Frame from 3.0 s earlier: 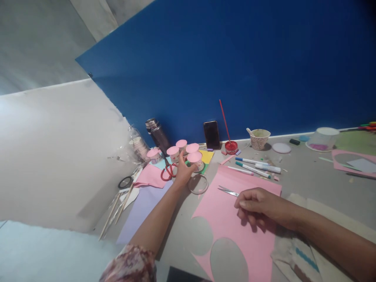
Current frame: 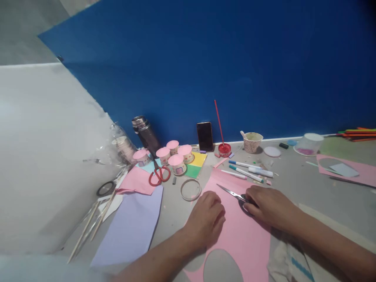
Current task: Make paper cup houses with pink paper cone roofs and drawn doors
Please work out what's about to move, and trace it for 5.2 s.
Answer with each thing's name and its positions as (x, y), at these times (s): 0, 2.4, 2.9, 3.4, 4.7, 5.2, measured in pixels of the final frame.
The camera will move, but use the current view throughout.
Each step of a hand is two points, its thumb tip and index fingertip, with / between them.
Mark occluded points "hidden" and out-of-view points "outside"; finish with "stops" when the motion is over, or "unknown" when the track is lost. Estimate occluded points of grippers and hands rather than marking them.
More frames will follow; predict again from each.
black-handled scissors: (239, 197) (241, 196) (240, 196) hidden (226, 186) (226, 186)
plain white paper cup: hidden hidden hidden hidden (229, 208) (221, 198)

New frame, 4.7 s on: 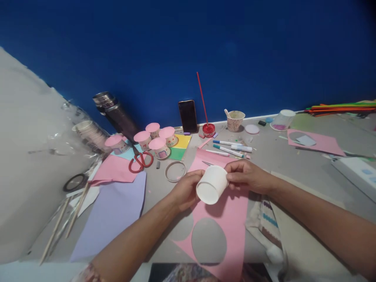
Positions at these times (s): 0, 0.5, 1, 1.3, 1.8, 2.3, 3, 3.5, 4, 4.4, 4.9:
black-handled scissors: (209, 164) (209, 164) (220, 169) (224, 172) (264, 143) (259, 141) stops
plain white paper cup: (212, 184) (205, 175) (210, 185) (209, 180) (206, 177) (202, 175) (205, 175) (203, 179) stops
white marker with teal ends: (229, 151) (229, 151) (229, 151) (229, 151) (229, 151) (229, 151) (230, 149) (211, 155) (222, 155) (238, 143) (222, 162)
teal marker cap: (216, 146) (216, 146) (216, 146) (216, 146) (216, 146) (216, 146) (219, 144) (199, 160) (194, 162) (184, 155) (203, 173)
left hand: (210, 179)/(210, 177) (216, 183)/(211, 177) (219, 196)/(215, 175) (217, 190)/(211, 175) (216, 185)/(208, 173) (212, 184)/(203, 167) (211, 184)/(201, 163) (198, 164)/(201, 158) (189, 159)/(188, 171) (184, 156)/(188, 161) (204, 174)/(211, 176)
right hand: (225, 176)/(227, 179) (219, 178)/(226, 188) (226, 174)/(225, 171) (231, 178)/(228, 174) (264, 146)/(270, 150) (237, 152)/(239, 154) (241, 154)/(243, 156) (233, 154)/(235, 156) (234, 149)/(232, 152) (244, 141)/(241, 143) (228, 162)/(226, 164)

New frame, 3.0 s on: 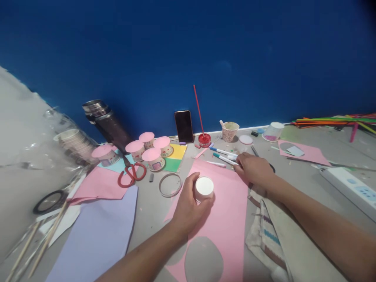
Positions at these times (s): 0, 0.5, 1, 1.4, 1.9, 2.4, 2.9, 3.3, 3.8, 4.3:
white marker with teal ends: (228, 161) (215, 170) (228, 171) (242, 158) (229, 179) (231, 173) (233, 164) (229, 163) stops
white marker with blue ends: (223, 152) (223, 152) (223, 152) (223, 152) (223, 152) (223, 152) (223, 152) (223, 152) (222, 150) (209, 179)
teal marker cap: (216, 155) (198, 174) (192, 176) (181, 168) (202, 188) (210, 176) (221, 158) stops
blue marker cap: (213, 149) (213, 149) (213, 149) (213, 149) (213, 149) (213, 149) (213, 149) (213, 149) (213, 147) (193, 182)
left hand: (210, 198)/(199, 175) (197, 178)/(200, 171) (187, 173)/(185, 185) (182, 169)/(186, 174) (204, 189)/(210, 191) (199, 189)/(200, 175) (207, 210)/(201, 172) (209, 204)/(199, 171) (206, 206)/(200, 173) (198, 189)/(202, 177)
right hand: (237, 165)/(239, 167) (232, 166)/(233, 168) (234, 162)/(231, 164) (243, 153)/(239, 155) (228, 175)/(226, 177) (231, 170)/(228, 170) (237, 159)/(234, 161) (243, 153)/(239, 157) (220, 153)/(221, 147) (213, 178)/(213, 180)

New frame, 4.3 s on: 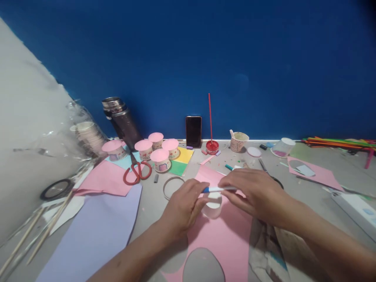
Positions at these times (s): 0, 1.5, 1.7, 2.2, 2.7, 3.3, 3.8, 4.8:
plain white paper cup: (213, 204) (206, 193) (207, 194) (208, 197) (209, 198) (210, 202) (209, 203) (211, 205)
white marker with blue ends: (221, 189) (258, 181) (251, 197) (248, 211) (247, 210) (247, 210) (244, 216) (243, 215)
blue marker cap: (206, 190) (248, 214) (248, 214) hidden hidden hidden hidden hidden
left hand: (206, 197)/(211, 185) (206, 190)/(208, 186) (204, 188)/(213, 187) (204, 187)/(211, 188) (205, 189)/(210, 188) (205, 189)/(215, 190) (210, 194)/(212, 193) (212, 195)/(212, 194)
right hand: (222, 188)/(222, 190) (251, 174)/(251, 178) (245, 194)/(243, 192) (241, 210)/(236, 207) (240, 212)/(236, 208) (241, 209)/(237, 207) (238, 215)/(233, 213) (238, 214)/(232, 213)

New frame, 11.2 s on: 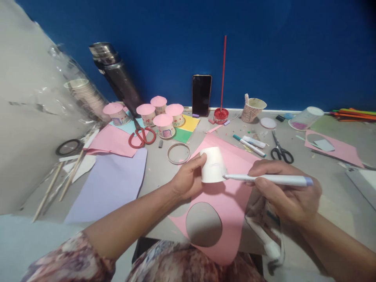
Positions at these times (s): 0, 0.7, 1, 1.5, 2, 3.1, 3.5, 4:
white marker with blue ends: (268, 179) (258, 179) (259, 185) (258, 181) (258, 183) (259, 186) (258, 182) (258, 182)
left hand: (212, 153)/(214, 156) (217, 159)/(214, 160) (217, 158)/(214, 160) (217, 159)/(215, 160) (216, 157)/(214, 161) (216, 157)/(216, 161) (217, 160)/(217, 160) (219, 161)/(217, 160)
right hand: (254, 177)/(249, 176) (243, 178)/(239, 177) (247, 182)/(242, 183) (246, 180)/(241, 181) (245, 182)/(241, 182) (245, 183)/(240, 184) (245, 181)/(240, 181) (244, 180)/(239, 180)

